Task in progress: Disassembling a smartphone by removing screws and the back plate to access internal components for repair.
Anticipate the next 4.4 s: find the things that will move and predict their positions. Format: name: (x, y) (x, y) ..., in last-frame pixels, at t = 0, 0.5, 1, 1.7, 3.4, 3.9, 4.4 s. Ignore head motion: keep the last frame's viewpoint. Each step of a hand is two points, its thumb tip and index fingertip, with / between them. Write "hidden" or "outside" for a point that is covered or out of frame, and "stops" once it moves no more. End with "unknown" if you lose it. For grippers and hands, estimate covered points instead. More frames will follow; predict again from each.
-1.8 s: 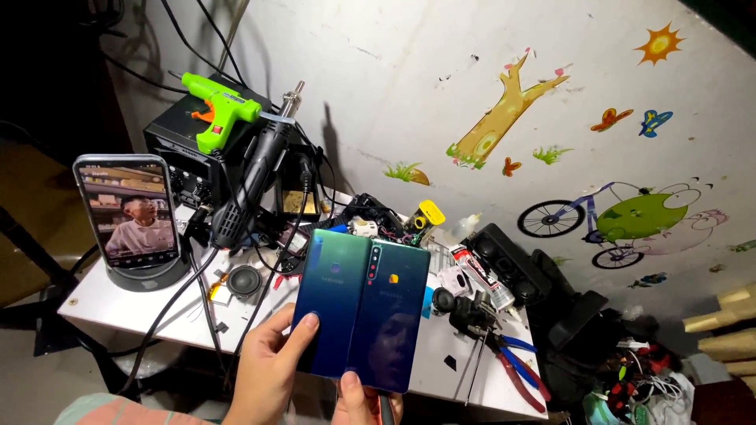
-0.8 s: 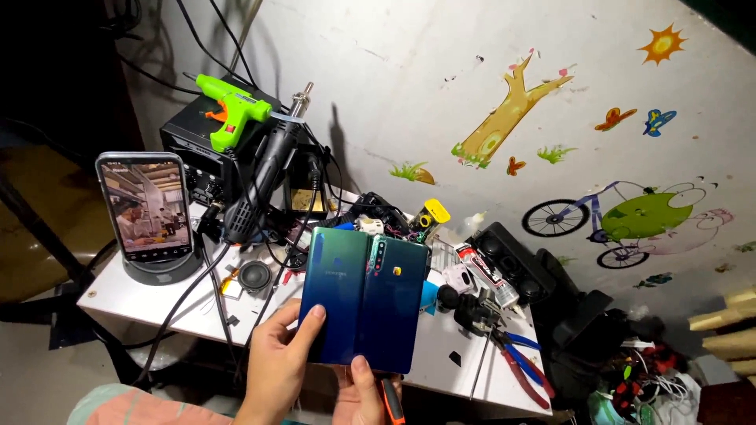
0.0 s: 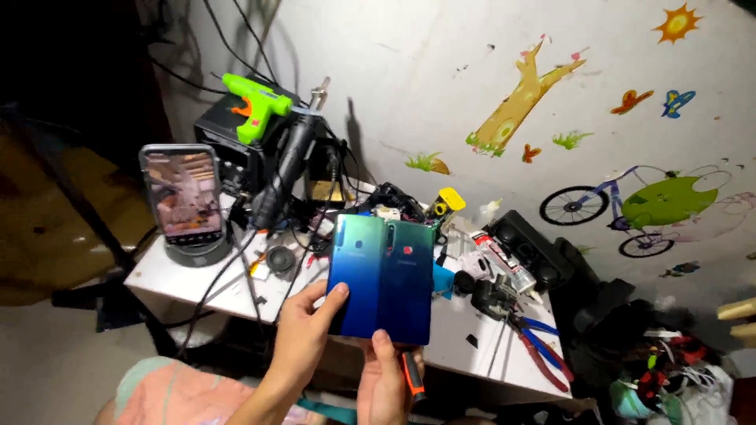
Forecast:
blue-green phone back cover with empty camera slot: (356, 276) (360, 281) (431, 297) (608, 410) outside outside (532, 345)
blue-green phone back cover with camera lenses and black inside: (406, 283) (422, 275) (659, 330) (628, 402) hidden outside (405, 377)
orange and black precision screwdriver: (411, 371) (432, 374) outside outside hidden outside (585, 388)
left hand: (346, 284)/(358, 292) (360, 307)/(363, 307) (423, 315)/(382, 335) outside outside outside (423, 409)/(428, 381)
right hand: (380, 334)/(401, 310) (406, 333)/(419, 328) (636, 390)/(629, 391) outside outside outside (569, 339)/(560, 339)

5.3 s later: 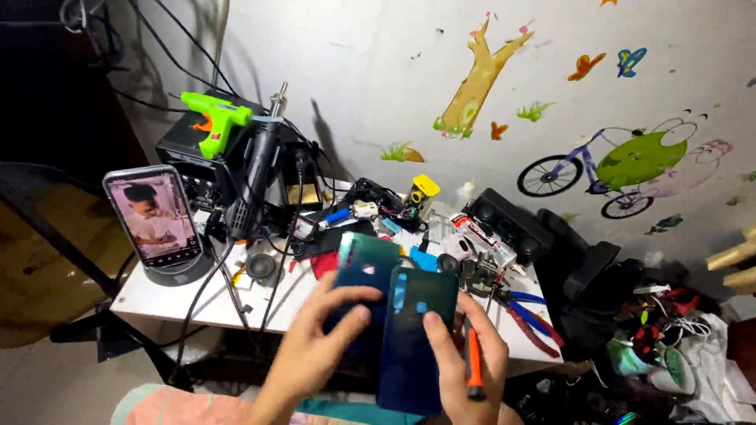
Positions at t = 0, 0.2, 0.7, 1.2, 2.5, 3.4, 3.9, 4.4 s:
blue-green phone back cover with empty camera slot: (417, 340) (413, 350) (420, 363) (421, 371) (424, 365) (433, 366) (416, 351) (502, 310)
blue-green phone back cover with camera lenses and black inside: (359, 295) (379, 292) (387, 297) (389, 299) (390, 303) (391, 321) (381, 304) (330, 287)
orange and black precision screwdriver: (474, 354) (465, 363) (480, 383) (482, 390) outside (451, 406) (550, 403) (565, 331)
left hand: (366, 310)/(377, 298) (393, 323)/(398, 316) (398, 339)/(406, 323) (400, 347)/(402, 331) (404, 353)/(406, 343) (412, 359)/(407, 354) (396, 333)/(392, 337) (344, 297)/(337, 302)
right hand: (430, 314)/(443, 291) (422, 324)/(434, 298) (435, 347)/(446, 316) (434, 363)/(454, 334) (510, 386)/(517, 343) (453, 393)/(451, 397) (531, 383)/(503, 347) (536, 294)/(548, 309)

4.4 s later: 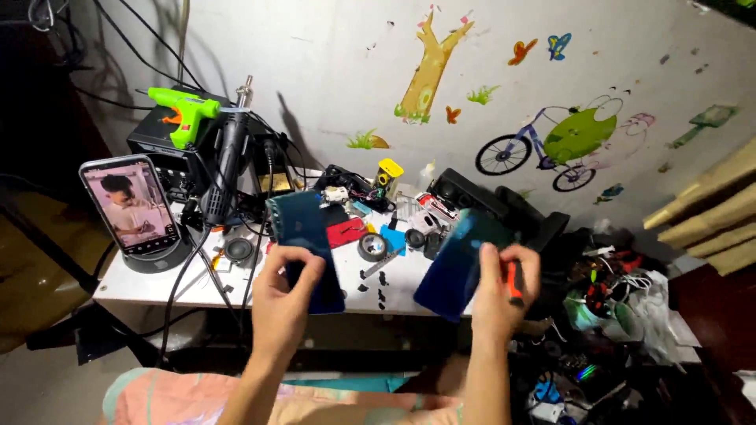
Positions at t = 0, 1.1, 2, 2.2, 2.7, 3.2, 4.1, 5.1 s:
blue-green phone back cover with empty camera slot: (461, 266) (412, 265) stops
blue-green phone back cover with camera lenses and black inside: (306, 253) (328, 282) (347, 298) (347, 297) (342, 297) (346, 297) (344, 302) (343, 303)
orange and black precision screwdriver: (513, 276) (453, 296) (410, 321) (403, 317) (394, 322) (396, 324) stops
left hand: (319, 261)/(313, 265) (314, 281)/(373, 260) (342, 302)/(356, 282) (342, 301)/(356, 282) (340, 301)/(350, 282) (350, 296)/(361, 289) (355, 293)/(361, 281) (354, 294)/(357, 302)
right hand: (488, 248)/(498, 259) (434, 272)/(432, 258) (392, 306)/(391, 292) (391, 308)/(384, 297) (376, 314)/(370, 310) (380, 322)/(371, 312) (381, 321)/(386, 308) (384, 324)/(386, 316)

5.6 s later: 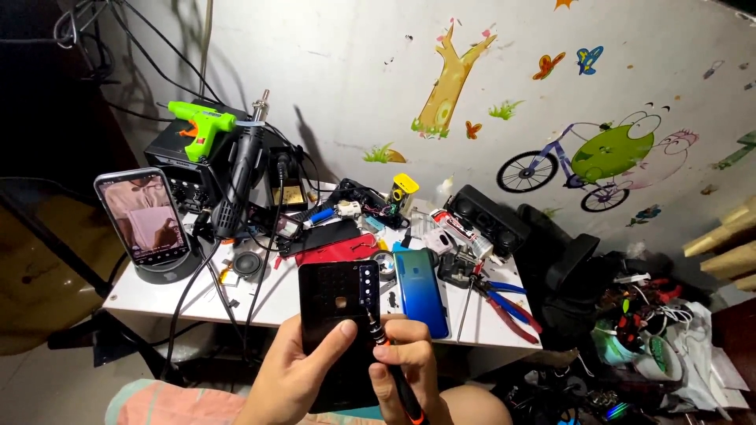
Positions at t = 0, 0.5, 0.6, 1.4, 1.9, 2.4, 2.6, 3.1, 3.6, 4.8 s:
blue-green phone back cover with camera lenses and black inside: (341, 335) (342, 334) (343, 334) (343, 327) (345, 325) (347, 320) (364, 330) (377, 352) (383, 354) (380, 348)
orange and black precision screwdriver: (395, 371) (397, 370) (398, 370) (396, 361) (397, 359) (424, 341) (426, 339) (441, 349) (445, 354) (435, 347)
left hand: (349, 326)/(355, 326) (349, 324)/(353, 328) (349, 324)/(354, 326) (349, 316)/(361, 306) (348, 313)/(360, 303) (354, 310)/(367, 301) (370, 322)/(384, 309) (380, 343)/(388, 331) (382, 344)/(392, 331) (371, 325)/(380, 318)
right hand: (378, 367)/(383, 357) (382, 369)/(385, 359) (384, 368)/(385, 358) (383, 355)/(382, 345) (381, 353)/(380, 341) (402, 328)/(390, 308) (399, 315)/(395, 313) (414, 328)/(405, 324) (416, 331)/(408, 327) (409, 323)/(403, 316)

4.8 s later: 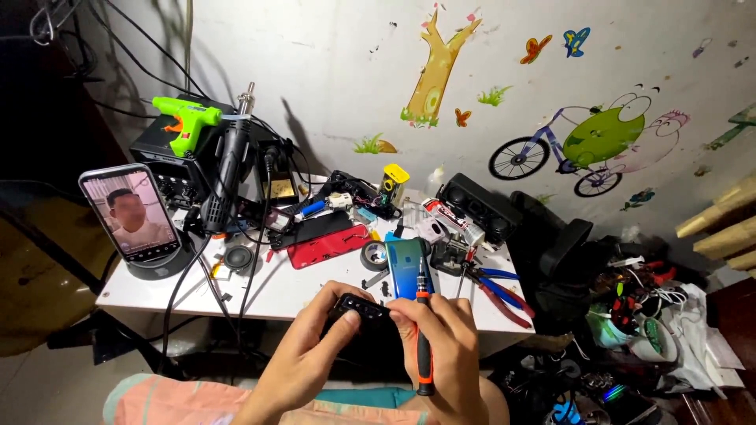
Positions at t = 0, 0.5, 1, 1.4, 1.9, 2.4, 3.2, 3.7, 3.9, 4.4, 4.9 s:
blue-green phone back cover with camera lenses and black inside: (369, 335) (366, 335) (369, 339) (367, 328) (374, 346) (377, 354) (382, 360) (382, 357) (381, 355) (378, 321) (431, 359)
orange and black precision screwdriver: (423, 333) (417, 332) (420, 332) (417, 324) (444, 357) (446, 372) (447, 340) (445, 327) (444, 326) (487, 361) (503, 406)
left hand: (359, 313)/(369, 307) (356, 311)/(371, 308) (357, 313)/(369, 313) (354, 306)/(363, 306) (347, 307)/(352, 309) (348, 312)/(352, 319) (353, 315)/(361, 301) (353, 310)/(368, 296) (352, 309)/(367, 298) (323, 334)/(343, 337) outside
right hand: (397, 310)/(391, 303) (394, 312)/(387, 308) (393, 313)/(389, 312) (392, 306)/(387, 296) (419, 338)/(424, 335) (421, 351)/(424, 352) (428, 318)/(438, 337) (425, 304)/(438, 324) (424, 303)/(437, 324) (489, 379)/(476, 337) (467, 422)/(461, 398)

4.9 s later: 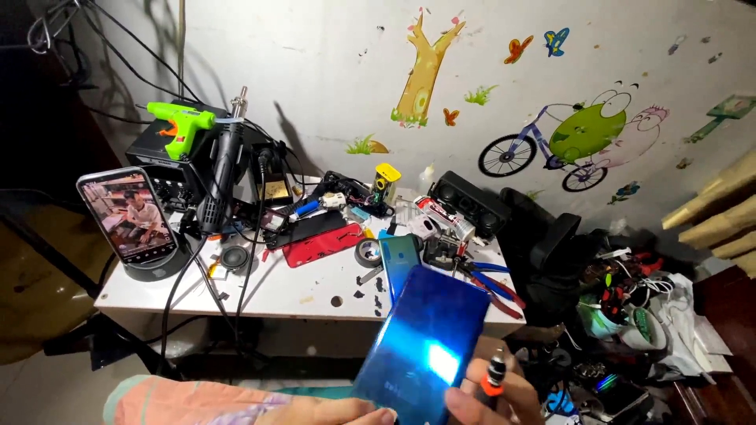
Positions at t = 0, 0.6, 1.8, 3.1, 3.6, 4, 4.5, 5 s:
blue-green phone back cover with camera lenses and black inside: (423, 348) (428, 345) (369, 345) (368, 318) stops
orange and black precision screwdriver: (493, 391) (495, 389) (439, 359) (409, 347) (414, 341) stops
left hand: outside outside (357, 326)/(375, 323) (341, 290)/(361, 297) (342, 290)/(365, 291) (340, 289)/(362, 291) (340, 290)/(362, 295) (339, 290)/(358, 297)
right hand: (459, 408)/(452, 385) (445, 414)/(465, 386) (406, 332)/(400, 320) (394, 335)/(399, 334) (399, 332)/(401, 334) stops

